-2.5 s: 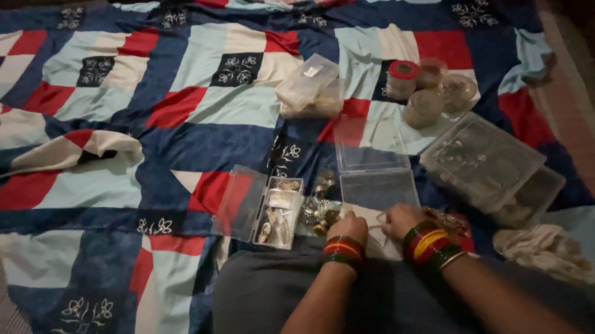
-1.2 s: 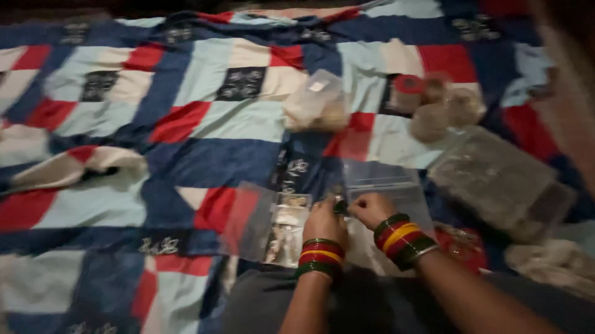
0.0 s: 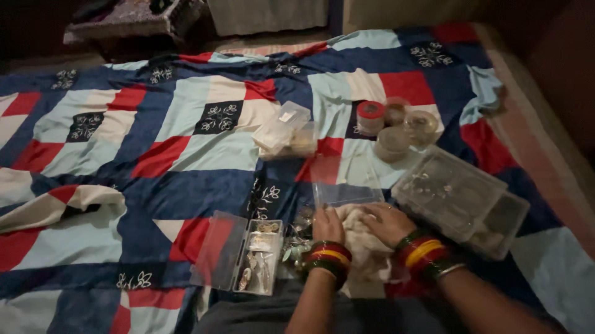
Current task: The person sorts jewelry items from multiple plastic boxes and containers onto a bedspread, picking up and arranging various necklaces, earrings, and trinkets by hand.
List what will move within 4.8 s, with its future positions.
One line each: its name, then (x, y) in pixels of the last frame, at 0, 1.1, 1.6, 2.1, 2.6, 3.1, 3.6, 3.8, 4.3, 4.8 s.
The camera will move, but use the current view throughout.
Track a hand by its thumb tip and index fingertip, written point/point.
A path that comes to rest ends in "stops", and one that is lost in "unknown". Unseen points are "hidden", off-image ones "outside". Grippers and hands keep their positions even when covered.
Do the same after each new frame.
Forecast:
clear plastic hinged box: (358, 237) (453, 276) (464, 297) (451, 276) (447, 275) (451, 283) (446, 287) (455, 291) (454, 248) (459, 293)
cream wiping cloth: (364, 241) (478, 328) (504, 317) outside outside (501, 322) outside outside outside (531, 232)
left hand: (333, 213)/(328, 204) (399, 226)/(410, 230) (401, 235)/(405, 241) (373, 229)/(385, 237) (388, 208)/(390, 215) (397, 210)/(394, 220) (396, 221)/(399, 228) (394, 220)/(398, 230) (394, 224)/(401, 227) (412, 235)/(418, 210)
right hand: (358, 225)/(359, 206) (470, 301)/(469, 271) (452, 299)/(442, 269) (421, 315)/(414, 291) outside/(405, 316) (468, 267)/(474, 246) (465, 333)/(476, 318) outside (451, 310)/(454, 298) (440, 259)/(437, 231)

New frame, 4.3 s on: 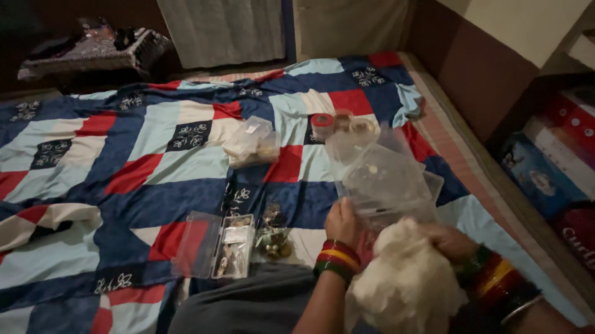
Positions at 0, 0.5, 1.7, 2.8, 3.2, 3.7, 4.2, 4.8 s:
clear plastic hinged box: (390, 213) (397, 245) (383, 228) (380, 244) (380, 237) (374, 241) (367, 237) (365, 235)
cream wiping cloth: (405, 278) (417, 174) (381, 178) (362, 199) (380, 238) (369, 188) (383, 185) (379, 203)
left hand: (344, 200)/(351, 204) (358, 205)/(361, 187) (378, 231)/(369, 194) (362, 234)/(369, 201) (338, 209)/(357, 198) (336, 208)/(363, 200) (347, 219)/(347, 197) (352, 224)/(349, 194)
right hand: (394, 262)/(397, 254) (376, 216)/(372, 195) (376, 179)/(374, 165) (359, 224)/(346, 204) (364, 268)/(355, 258) (366, 202)/(356, 195) (379, 192)/(376, 178) (369, 181)/(360, 172)

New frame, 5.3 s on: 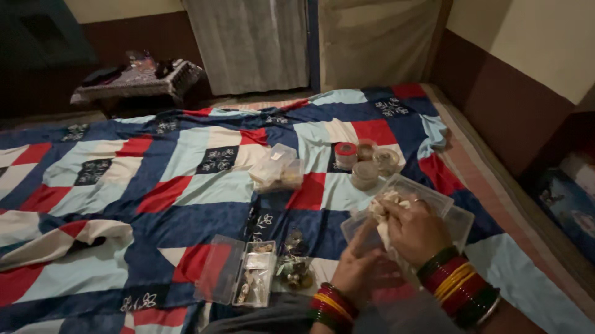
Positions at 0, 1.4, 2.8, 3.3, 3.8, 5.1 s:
clear plastic hinged box: (386, 260) (390, 269) (348, 265) (351, 269) (348, 266) (360, 268)
cream wiping cloth: (390, 218) (412, 255) (378, 239) (387, 258) (371, 256) (341, 243)
left hand: (381, 253)/(374, 223) (371, 251)/(363, 219) (327, 268)/(333, 253) (327, 287)/(341, 265) (333, 287)/(322, 275) (332, 297)/(322, 271)
right hand: (389, 218)/(380, 202) (411, 247)/(411, 237) (384, 227)/(385, 223) (403, 226)/(390, 229) (356, 271)/(359, 245) (329, 261)/(320, 243)

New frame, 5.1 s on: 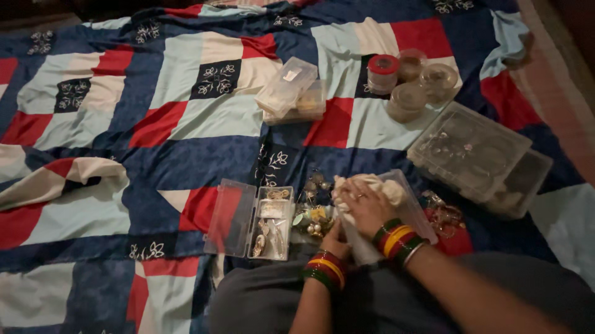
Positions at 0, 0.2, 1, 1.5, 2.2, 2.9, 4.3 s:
cream wiping cloth: (370, 193) (363, 214) (423, 223) (422, 230) (445, 227) (389, 189) (441, 210)
left hand: (352, 243)/(342, 215) (353, 241)/(345, 220) (382, 260)/(352, 215) (381, 264)/(353, 214) (380, 256)/(363, 211) (384, 266)/(382, 219) (390, 226)/(376, 196)
right hand: (354, 214)/(344, 192) (354, 246)/(339, 223) (418, 240)/(413, 229) (417, 247)/(410, 244) (442, 230)/(436, 221) (398, 189)/(391, 181) (449, 212)/(456, 197)

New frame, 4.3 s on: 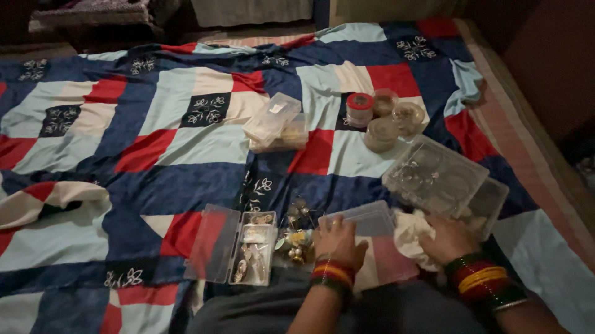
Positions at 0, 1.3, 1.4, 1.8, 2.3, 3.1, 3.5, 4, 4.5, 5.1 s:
clear plastic hinged box: (368, 246) (388, 291) (388, 291) (376, 259) (365, 250) (364, 233) (364, 238) (373, 226) (357, 241) (367, 242)
cream wiping cloth: (415, 237) (441, 295) (441, 295) (423, 262) (405, 230) (342, 233) (386, 263) (412, 238) (373, 234) (382, 219)
left hand: (368, 253)/(354, 223) (385, 273)/(381, 256) (385, 274)/(382, 257) (365, 231)/(373, 215) (332, 269)/(322, 256) (334, 264)/(330, 250) (335, 261)/(326, 251) (350, 253)/(332, 228) (354, 263)/(335, 250) (357, 265)/(344, 245)
right hand: (421, 238)/(427, 224) (413, 259)/(412, 248) (415, 258)/(413, 249) (424, 267)/(420, 233) (416, 242)/(416, 213) (339, 255)/(323, 236) (401, 261)/(386, 249) (428, 234)/(419, 220) (363, 251)/(355, 230) (381, 233)/(374, 219)

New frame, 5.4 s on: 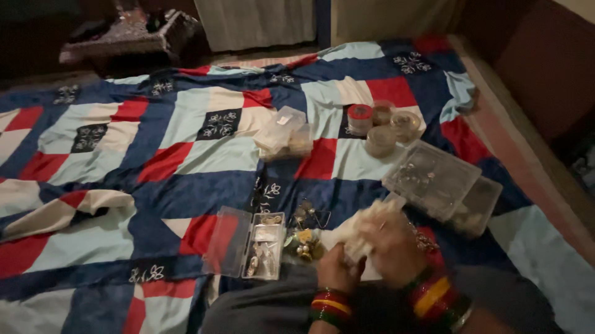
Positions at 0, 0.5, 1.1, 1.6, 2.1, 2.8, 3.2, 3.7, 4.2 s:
clear plastic hinged box: (372, 232) (371, 224) (376, 229) (380, 235) (373, 239) (392, 238) (377, 236) (375, 235) (374, 242)
cream wiping cloth: (367, 227) (403, 201) (407, 205) (391, 205) (377, 221) (413, 222) (400, 218) (400, 195) (386, 219)
left hand: (361, 257)/(349, 238) (366, 265)/(346, 240) (370, 251)/(357, 224) (368, 269)/(364, 237) (365, 267)/(361, 239) (399, 254)/(381, 233) (370, 255)/(358, 227) (368, 259)/(357, 239) (370, 265)/(360, 244)
right hand: (370, 241)/(359, 228) (413, 186)/(402, 182) (414, 202)/(406, 190) (395, 211)/(390, 202) (382, 240)/(371, 228) (431, 206)/(419, 197) (399, 210)/(397, 192) (388, 206)/(382, 204) (382, 237)/(370, 229)

